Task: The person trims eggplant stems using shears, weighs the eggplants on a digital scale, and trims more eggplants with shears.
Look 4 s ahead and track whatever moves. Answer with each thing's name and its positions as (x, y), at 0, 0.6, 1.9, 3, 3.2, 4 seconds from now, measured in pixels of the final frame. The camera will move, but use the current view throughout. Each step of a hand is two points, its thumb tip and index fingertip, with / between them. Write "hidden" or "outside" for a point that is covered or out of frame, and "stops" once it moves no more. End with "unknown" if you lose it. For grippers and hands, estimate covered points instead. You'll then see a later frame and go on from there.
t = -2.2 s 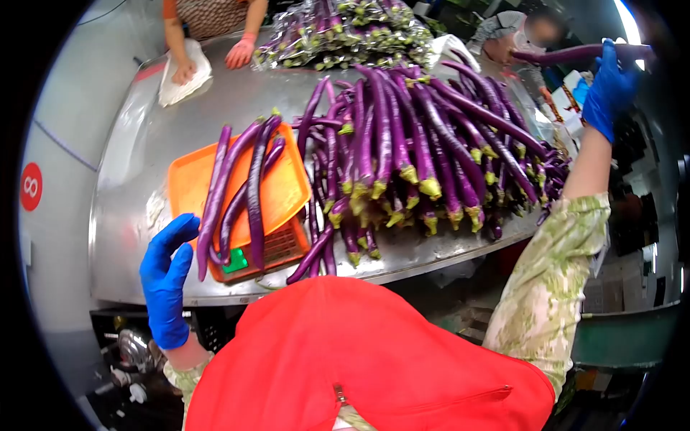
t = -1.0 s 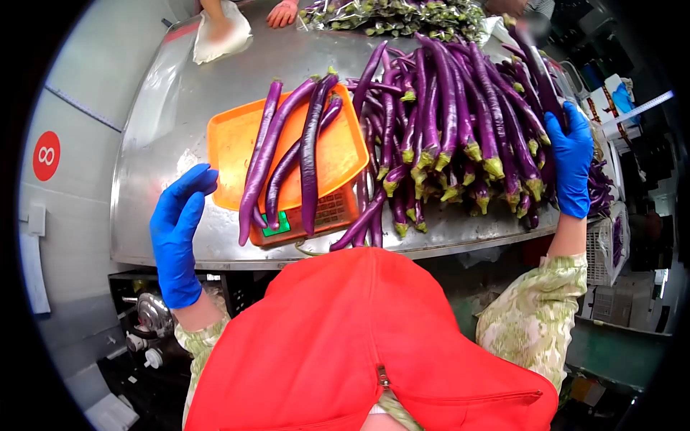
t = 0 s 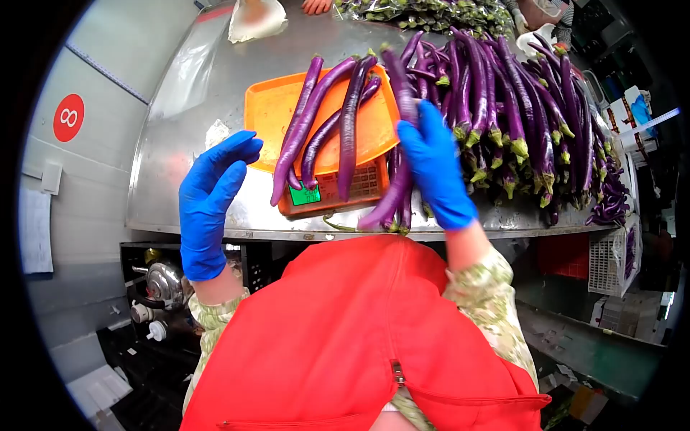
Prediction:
long purple eggplant with hooked tip: (409, 135) (386, 135) (323, 135) (323, 125) (322, 118) (311, 117)
dark glossy eggplant: (348, 126) (348, 126) (348, 126) (350, 127) (343, 120) (332, 109)
long light purple eggplant: (301, 126) (301, 126) (301, 126) (301, 131) (301, 132) (288, 135)
curved dark purple eggplant: (325, 129) (325, 129) (325, 129) (316, 139) (314, 140) (308, 141)
slim purple eggplant: (305, 99) (305, 99) (305, 99) (303, 102) (303, 103) (289, 84)
left hand: (243, 165)/(244, 136) (233, 192)/(232, 166) (215, 172)/(217, 148) (301, 117)/(288, 95) (314, 116)/(296, 86) (308, 131)/(291, 96)
right hand: (400, 122)/(408, 104) (380, 117)/(394, 108) (399, 43)/(408, 21) (343, 115)/(360, 89) (334, 104)/(343, 85) (429, 61)/(430, 55)

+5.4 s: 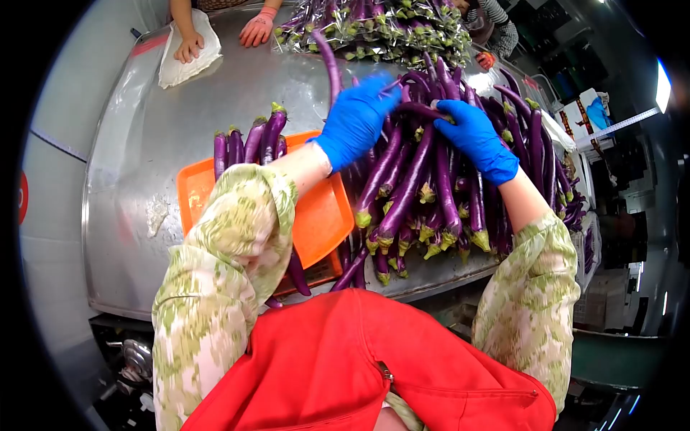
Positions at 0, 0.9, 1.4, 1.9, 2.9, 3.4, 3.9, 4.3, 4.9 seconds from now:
dark glossy eggplant: (272, 194) (272, 194) (272, 194) (276, 212) (424, 278) (329, 235) (290, 214) stops
thin wavy purple eggplant: hidden (510, 99) (440, 84) (211, 254) (231, 409) (209, 256) (214, 228) (207, 238) (207, 238)
left hand: (383, 117)/(394, 89) (493, 102)/(490, 95) (327, 114)/(308, 88) (213, 240)/(215, 233) (186, 388)/(171, 349) (212, 257)/(193, 226) (217, 230)/(197, 201) (207, 215)/(197, 197) (185, 207)/(169, 185)
right hand: (438, 121)/(438, 105) (494, 114)/(489, 103) (508, 145)/(516, 120) (262, 216)/(267, 200) (423, 308)/(417, 274) (318, 245)/(317, 224) (283, 224)/(293, 203) (313, 217)/(320, 192) (346, 216)/(343, 196)

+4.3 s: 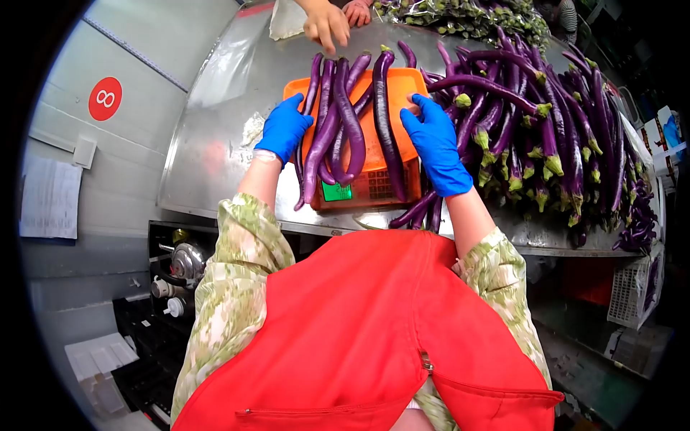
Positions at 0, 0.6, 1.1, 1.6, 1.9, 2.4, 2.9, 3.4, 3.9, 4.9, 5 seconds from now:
left hand: (307, 112)/(301, 100) (291, 95)/(280, 82) (266, 104)/(268, 92) (285, 116)/(278, 101) (305, 114)/(299, 100) (316, 107)/(309, 89) (272, 100)/(269, 90) (246, 141)/(243, 132) (247, 151)/(249, 141) (252, 146)/(255, 137) (257, 146)/(256, 136)
right hand: (403, 112)/(411, 98) (431, 107)/(430, 96) (430, 118)/(432, 103) (422, 132)/(424, 117) (412, 147)/(413, 134) (414, 139)/(417, 127) (427, 128)/(428, 117) (418, 133)/(417, 120) (423, 136)/(421, 123) (428, 138)/(426, 124) (429, 137)/(427, 126)

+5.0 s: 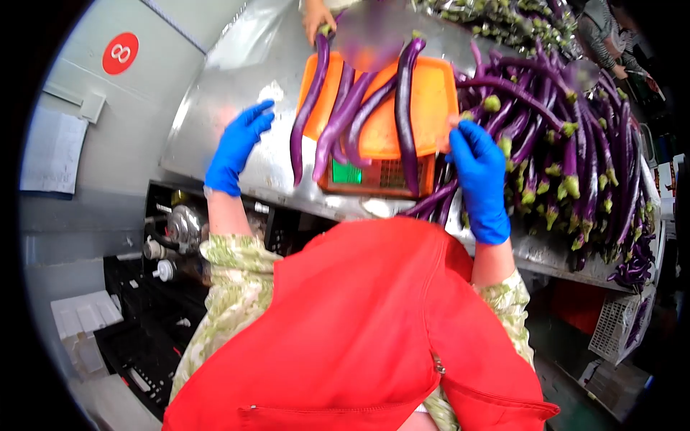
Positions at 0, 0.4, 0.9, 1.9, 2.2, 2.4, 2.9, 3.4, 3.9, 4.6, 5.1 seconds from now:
slender curved purple eggplant: (431, 199) (431, 199) (431, 199) (519, 227) (537, 215) (394, 106) (370, 108) stops
left hand: (272, 117)/(272, 105) (290, 110)/(285, 98) (298, 110)/(295, 98) (332, 149)/(330, 116) (380, 162)/(387, 125) (325, 104)/(325, 75) (259, 104)/(267, 87) unknown
right hand: (454, 135)/(453, 123) (460, 133)/(457, 120) (442, 245)/(436, 239) (516, 235)/(521, 211) (572, 140)/(554, 137) (388, 52)/(397, 78) (436, 27)/(432, 39) (425, 34)/(424, 47) (418, 35)/(417, 41) (454, 29)/(449, 31) (515, 78)/(504, 67)

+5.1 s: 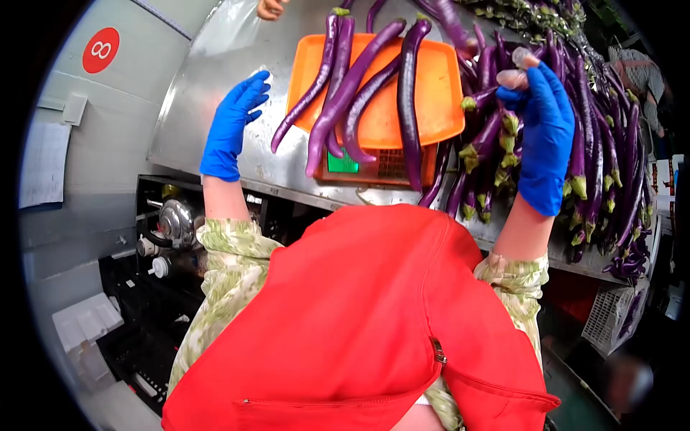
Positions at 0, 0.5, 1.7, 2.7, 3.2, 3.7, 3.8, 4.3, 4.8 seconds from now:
long purple eggplant with hooked tip: (347, 4) (347, 4) (347, 4) (347, 4) outside outside (250, 6) (341, 97) (360, 86)
thin wavy purple eggplant: (373, 13) (373, 13) (373, 13) (373, 13) outside (280, 5) (246, 17) (343, 112) (340, 121)
slender curved purple eggplant: (451, 22) (451, 22) (451, 22) (451, 22) (425, 4) outside outside (396, 99) (392, 100)
left hand: (259, 83)/(267, 76) (249, 95)/(256, 83) (280, 53)/(289, 46) (349, 15)/(337, 9) (383, 11)/outside (300, 2)/(296, 4) outside/(268, 4) (356, 95)/(353, 93) (368, 93)/(337, 55)
right hand: (536, 74)/(524, 59) (534, 81)/(522, 64) (443, 91)/(440, 85) (480, 6)/(480, 5) (436, 22)/(441, 20) outside/(469, 7) outside/(469, 9) (401, 129)/(407, 123) (585, 101)/(590, 93)

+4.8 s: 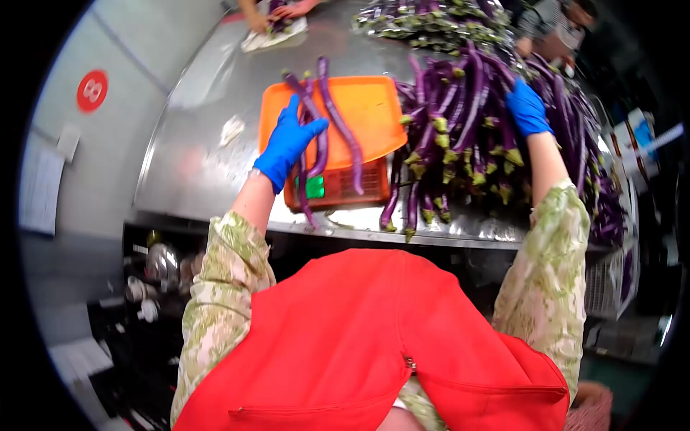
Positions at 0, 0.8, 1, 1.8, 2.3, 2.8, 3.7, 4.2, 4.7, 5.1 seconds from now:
left hand: (322, 124)/(296, 98) (256, 139)/(260, 128) (276, 131)/(282, 115) (526, 259)/(533, 230) (542, 283)/(546, 270) (579, 271)/(581, 264) (581, 246)/(582, 236) (583, 242)/(582, 233) (602, 208)/(606, 200) (585, 197)/(585, 185)
right hand: (510, 90)/(514, 82) (403, 104)/(401, 106) (370, 135)/(369, 136) (593, 179)/(597, 163) (558, 265)/(560, 260) (597, 296)/(597, 294) (629, 273)/(629, 270) (636, 251)/(636, 249) (622, 232)/(623, 230) (616, 231)/(620, 228)

